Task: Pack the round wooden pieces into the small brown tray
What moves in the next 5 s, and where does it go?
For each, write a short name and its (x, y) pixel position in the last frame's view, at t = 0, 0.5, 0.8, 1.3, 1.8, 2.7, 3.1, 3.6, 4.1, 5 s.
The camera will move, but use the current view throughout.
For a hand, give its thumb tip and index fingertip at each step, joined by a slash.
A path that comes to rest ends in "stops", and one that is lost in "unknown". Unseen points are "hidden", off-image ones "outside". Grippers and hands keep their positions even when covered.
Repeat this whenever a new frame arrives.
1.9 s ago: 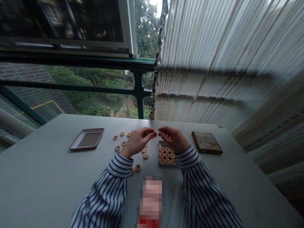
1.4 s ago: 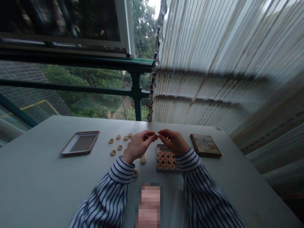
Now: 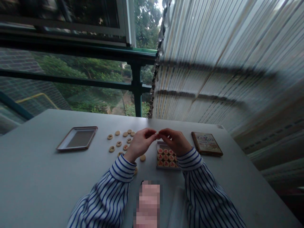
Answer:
round wooden chess piece with red character: (158, 134) (157, 135) (158, 136) (162, 140) (161, 145) stops
left hand: (158, 135)/(158, 133) (158, 135)/(158, 134) (159, 136)/(160, 136) (157, 142)/(159, 139) (157, 144)/(159, 142) stops
right hand: (161, 136)/(158, 134) (159, 139)/(157, 135) (160, 140)/(158, 137) (163, 142)/(163, 141) (163, 145)/(163, 145) (161, 145)/(164, 146) (161, 145)/(164, 146) (163, 146)/(163, 146) stops

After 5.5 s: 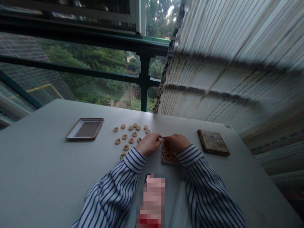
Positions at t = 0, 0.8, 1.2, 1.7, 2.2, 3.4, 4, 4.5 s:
left hand: (160, 140)/(163, 137) (160, 139)/(162, 136) (156, 132)/(158, 130) (147, 126)/(149, 124) (131, 135)/(131, 132) (133, 142)/(134, 137) stops
right hand: (167, 142)/(167, 143) (169, 140)/(169, 140) (172, 134)/(170, 133) (174, 131)/(171, 129) (168, 133)/(165, 131) (144, 148)/(141, 145) (144, 148)/(141, 145) (148, 142)/(144, 139)

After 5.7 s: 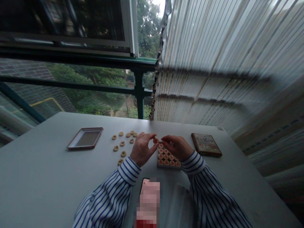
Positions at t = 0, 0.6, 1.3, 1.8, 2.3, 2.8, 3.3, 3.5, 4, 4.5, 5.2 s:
round wooden chess piece with red character: (155, 141) (163, 141) (162, 141) (161, 140) (162, 141) (166, 144) (167, 146) stops
left hand: (157, 144)/(156, 136) (165, 145)/(165, 137) (163, 141)/(163, 141) (161, 140)/(163, 140) (161, 140)/(164, 140) (160, 147)/(162, 143) (159, 150)/(162, 147) stops
right hand: (163, 143)/(161, 142) (165, 141)/(163, 141) (165, 142)/(162, 142) (164, 145)/(161, 141) (164, 145)/(162, 142) (168, 146)/(166, 143) (167, 147)/(168, 146) stops

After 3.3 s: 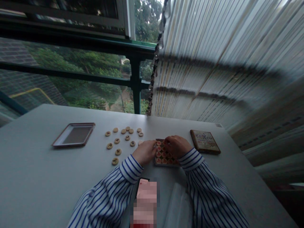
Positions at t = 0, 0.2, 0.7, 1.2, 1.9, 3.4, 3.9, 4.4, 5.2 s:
left hand: (157, 148)/(160, 144) (157, 148)/(160, 146) (158, 149)/(161, 144) (157, 149)/(160, 144) (157, 149)/(160, 144) (157, 150)/(160, 143) (156, 148)/(158, 142) (147, 136)/(148, 131) (123, 127)/(124, 122)
right hand: (165, 144)/(166, 143) (165, 144)/(167, 144) (165, 143)/(168, 144) (165, 143)/(167, 145) (165, 144)/(166, 145) (165, 144)/(166, 146) (167, 143)/(166, 143) (167, 139)/(165, 138) (160, 137)/(158, 134)

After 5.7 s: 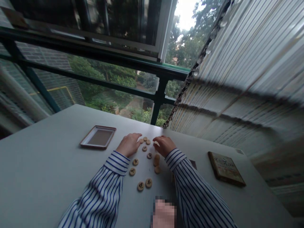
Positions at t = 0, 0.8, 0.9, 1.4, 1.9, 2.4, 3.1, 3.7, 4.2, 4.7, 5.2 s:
round wooden chess piece: (148, 142) (148, 143) (148, 143) (149, 137) (149, 137) (149, 138) (141, 131) (148, 134) (158, 142) (164, 148) (177, 153)
left hand: (141, 140)/(142, 135) (141, 141)/(143, 136) (141, 141)/(143, 136) (145, 140)/(147, 134) (149, 140)/(150, 135) (149, 140)/(150, 138) (142, 134)/(142, 128) (150, 135)/(150, 130) (160, 143)/(160, 138) (167, 148)/(167, 145) (179, 152)/(178, 149)
right hand: (155, 144)/(153, 142) (148, 144)/(149, 145) (148, 144)/(149, 145) (149, 138)/(149, 138) (151, 136)/(149, 136) (151, 136)/(149, 137) (153, 135)/(151, 135) (160, 134)/(157, 133) (177, 144)/(174, 142) (187, 151)/(183, 149) (188, 159)/(183, 155)

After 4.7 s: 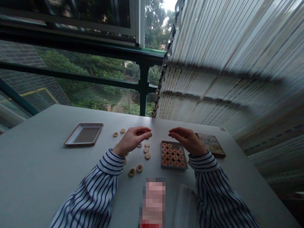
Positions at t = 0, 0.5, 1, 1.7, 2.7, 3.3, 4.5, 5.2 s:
round wooden chess piece: (150, 135) (162, 138) (171, 138) (170, 138) (175, 145) stops
left hand: (151, 134)/(152, 132) (163, 136)/(163, 134) (171, 136)/(173, 135) (170, 138)/(172, 137) (163, 147)/(164, 143) (163, 148)/(166, 145) stops
right hand: (171, 134)/(168, 133) (172, 141)/(168, 139) (173, 143)/(169, 137) (171, 143)/(168, 138) (176, 144)/(177, 146) stops

